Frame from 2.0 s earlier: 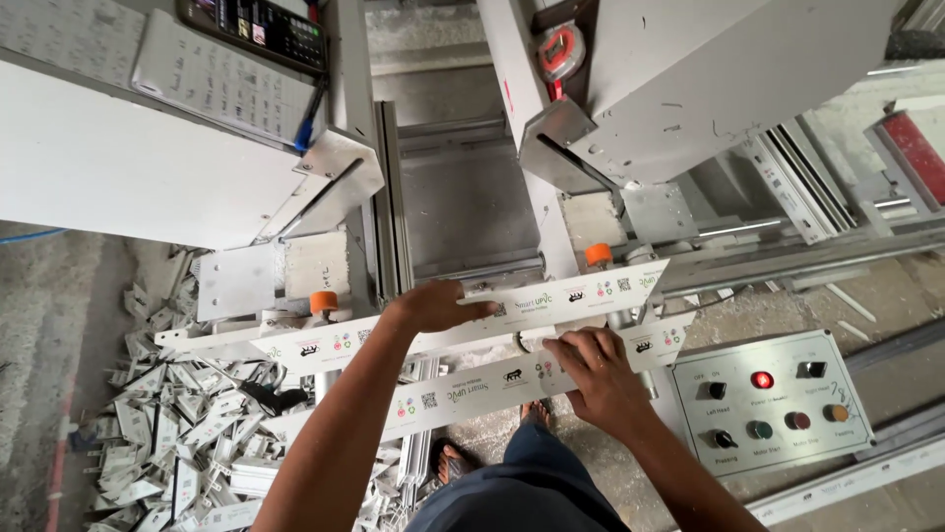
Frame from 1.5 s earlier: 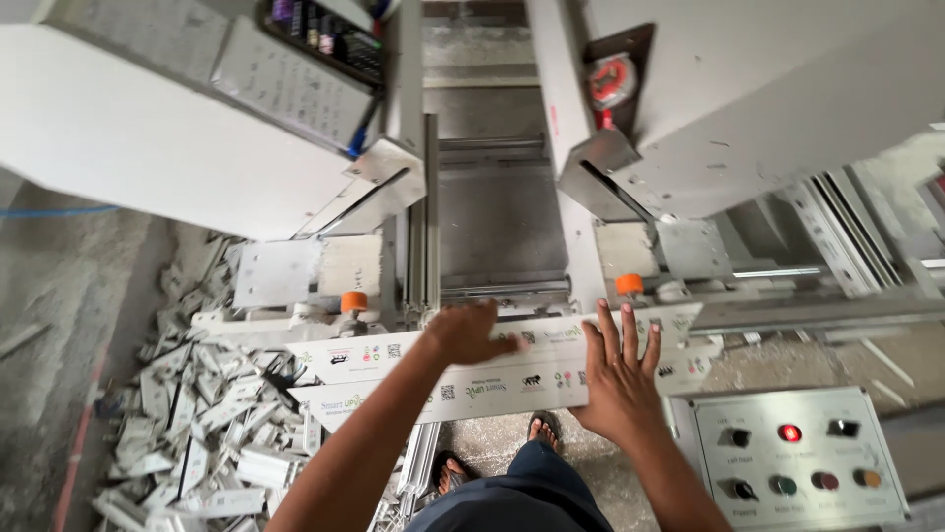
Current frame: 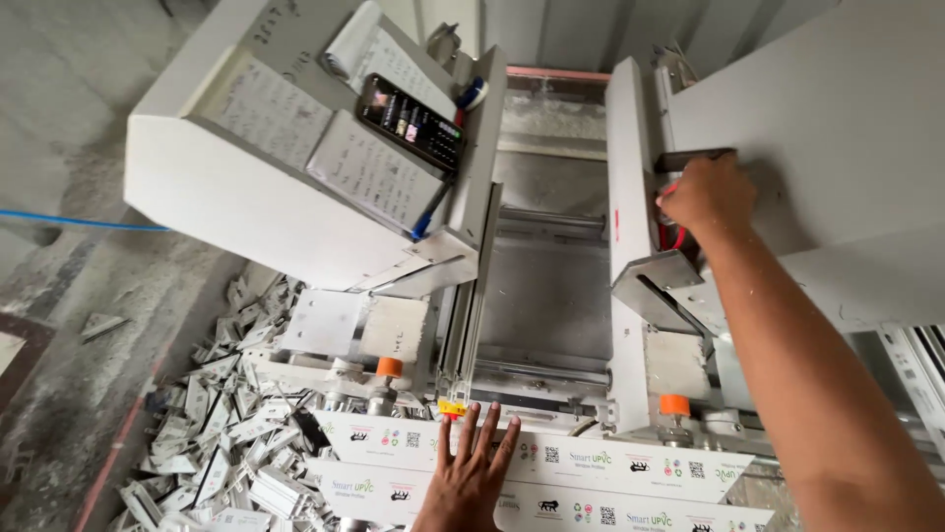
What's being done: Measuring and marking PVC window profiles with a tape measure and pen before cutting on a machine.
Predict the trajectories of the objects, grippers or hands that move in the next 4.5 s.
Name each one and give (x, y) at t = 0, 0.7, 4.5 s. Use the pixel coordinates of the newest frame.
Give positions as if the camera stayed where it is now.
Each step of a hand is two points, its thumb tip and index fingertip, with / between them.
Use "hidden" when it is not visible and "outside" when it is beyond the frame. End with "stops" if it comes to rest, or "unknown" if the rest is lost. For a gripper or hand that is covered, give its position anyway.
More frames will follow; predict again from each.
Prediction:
red and clear tape measure: (673, 210) (564, 510) (812, 460)
left hand: (521, 522)/(511, 420) (525, 485)/(526, 501) (332, 365)/(336, 375)
right hand: (660, 203)/(691, 184) (553, 529)/(572, 507) (807, 442)/(803, 409)

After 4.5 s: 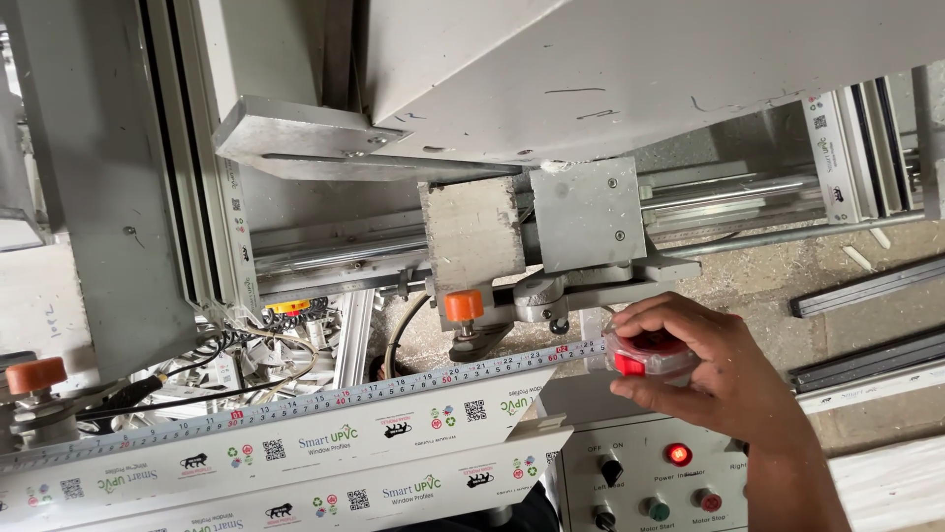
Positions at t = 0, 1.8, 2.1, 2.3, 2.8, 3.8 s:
white mitred PVC profile: (199, 463) (199, 463) (199, 463) (199, 463) (199, 463) (236, 476)
red and clear tape measure: (650, 355) (628, 346) (624, 327) (582, 365) (549, 507) outside
right hand: (619, 388)/(623, 332) (614, 334)/(616, 343) (602, 329)/(596, 327) (599, 368)/(580, 334) (561, 487)/(557, 425) outside/(579, 505)

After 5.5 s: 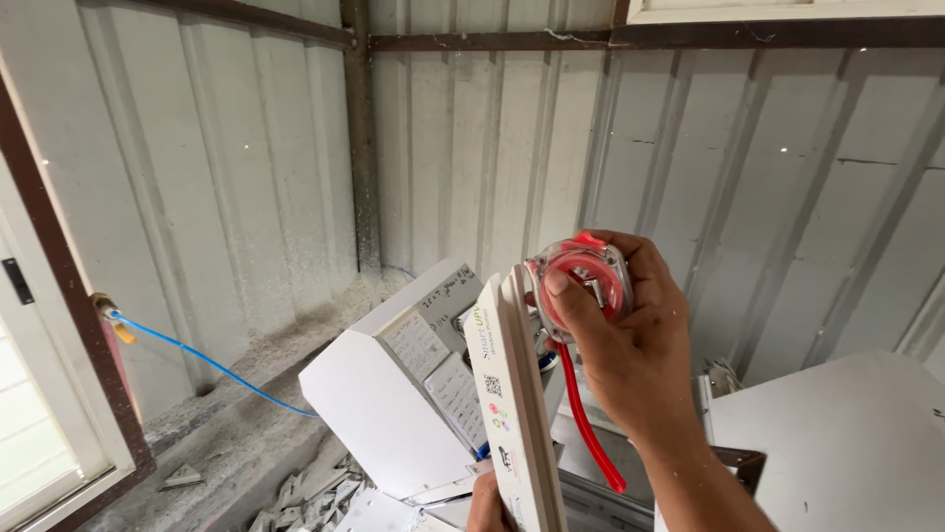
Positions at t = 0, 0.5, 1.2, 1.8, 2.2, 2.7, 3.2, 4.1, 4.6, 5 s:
white mitred PVC profile: hidden (498, 480) (351, 363) (361, 368) (432, 410) outside (639, 525) (458, 310) (445, 309) (437, 310)
red and clear tape measure: (583, 287) (591, 433) outside outside outside (771, 322) (776, 348) outside outside outside
right hand: (556, 275)/(573, 243) (566, 445)/(586, 404) outside outside outside (772, 298)/(766, 298) (771, 322)/(769, 314) outside outside outside

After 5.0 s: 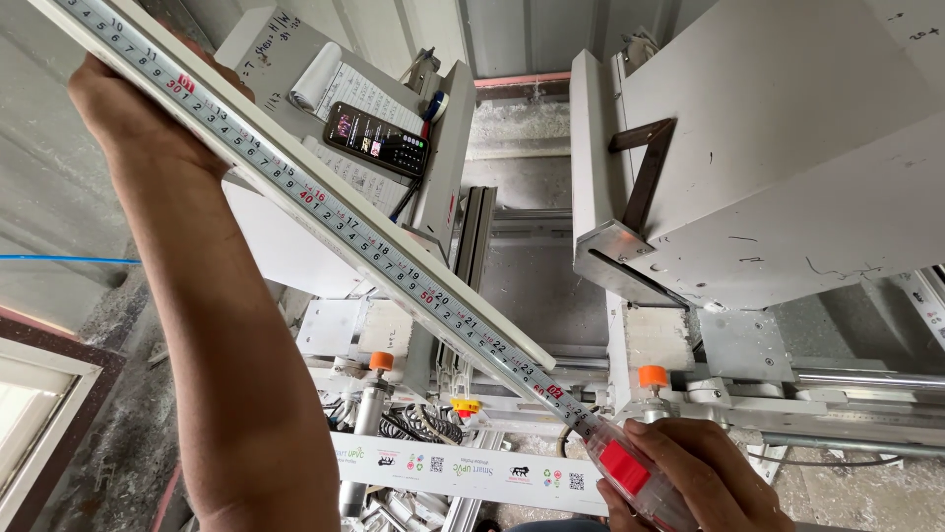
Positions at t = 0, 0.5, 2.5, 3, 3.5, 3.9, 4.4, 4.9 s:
white mitred PVC profile: (192, 96) (299, 104) (479, 430) stops
red and clear tape measure: (628, 470) (729, 348) (592, 154) stops
blue pen: (405, 199) (405, 199) (405, 199) (405, 199) (405, 199) (405, 199) (387, 222) (482, 444)
left hand: (88, 40)/(154, 31) (206, 98)/(278, 138) (492, 431)/(486, 395) (500, 431)/(505, 420) (494, 444)/(502, 416) (496, 503)/(485, 411) (488, 494)/(480, 408) (448, 449)/(423, 398)
right hand: (606, 488)/(630, 421) (706, 361)/(720, 317) (590, 438)/(587, 408) unknown

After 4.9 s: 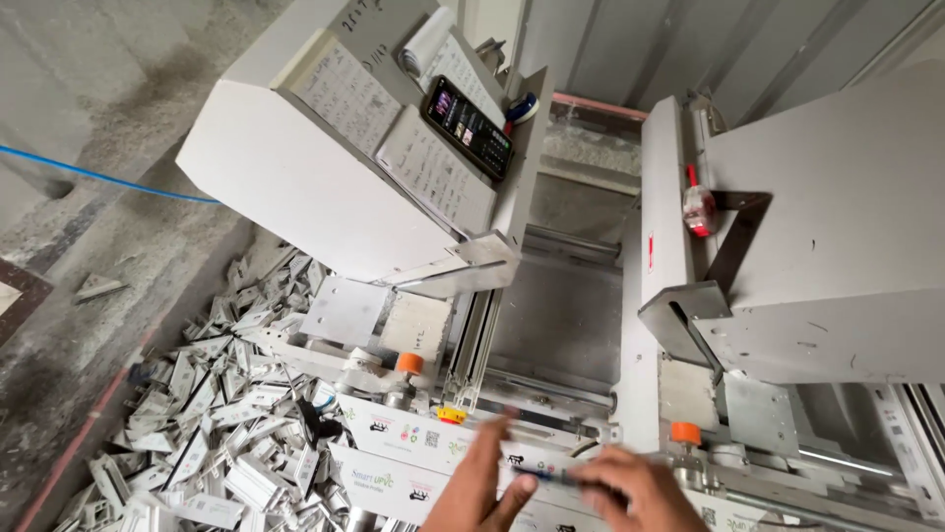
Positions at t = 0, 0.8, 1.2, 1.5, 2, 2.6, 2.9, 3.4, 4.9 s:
blue pen: (558, 477) outside (615, 498) (486, 442) (417, 359) (603, 439) outside (643, 484) (446, 424)
left hand: (532, 478)/(500, 416) outside (443, 498)/(439, 489) (377, 406)/(338, 410) (355, 399)/(372, 424) (373, 395)/(366, 413) (396, 415)/(363, 403) (304, 394)/(312, 395) (378, 390)/(356, 380)
right hand: (582, 490)/(568, 466) outside/(552, 531) (615, 469)/(566, 464) (482, 422)/(457, 420) (451, 345)/(406, 340) (638, 431)/(578, 396) outside/(842, 488) (637, 463)/(616, 440) (411, 423)/(423, 421)

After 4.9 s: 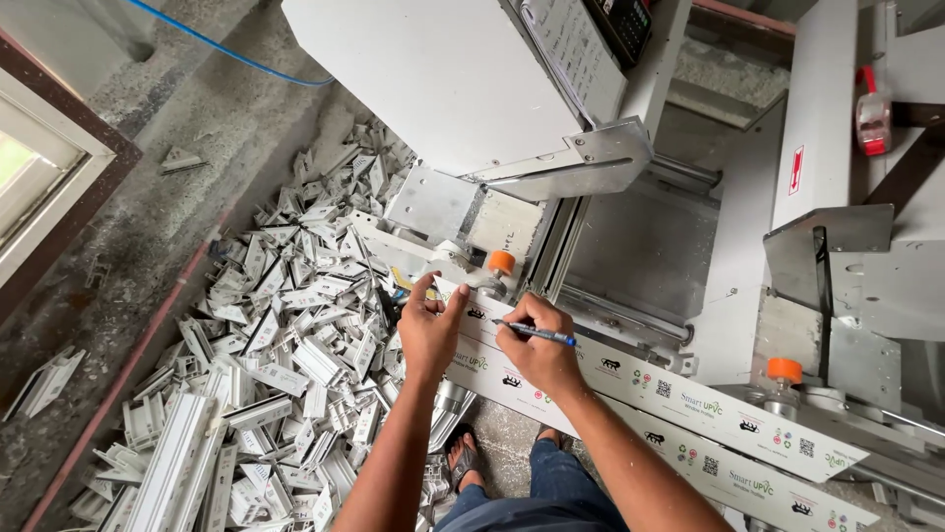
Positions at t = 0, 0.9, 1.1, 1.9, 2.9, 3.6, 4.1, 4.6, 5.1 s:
blue pen: (537, 332) (570, 356) (550, 390) (538, 399) (896, 512) (851, 494) (850, 492) outside outside
left hand: (465, 289)/(439, 277) (462, 288)/(434, 276) (463, 289)/(435, 276) (462, 288)/(434, 276) (726, 522)/(747, 389) (710, 506)/(736, 393) stops
right hand: (500, 327)/(513, 326) (517, 348)/(526, 351) (507, 384)/(514, 382) (501, 383)/(514, 382) (842, 461)/(852, 460) (796, 453)/(809, 461) (796, 450)/(810, 462) (808, 522)/(820, 531) (802, 523)/outside

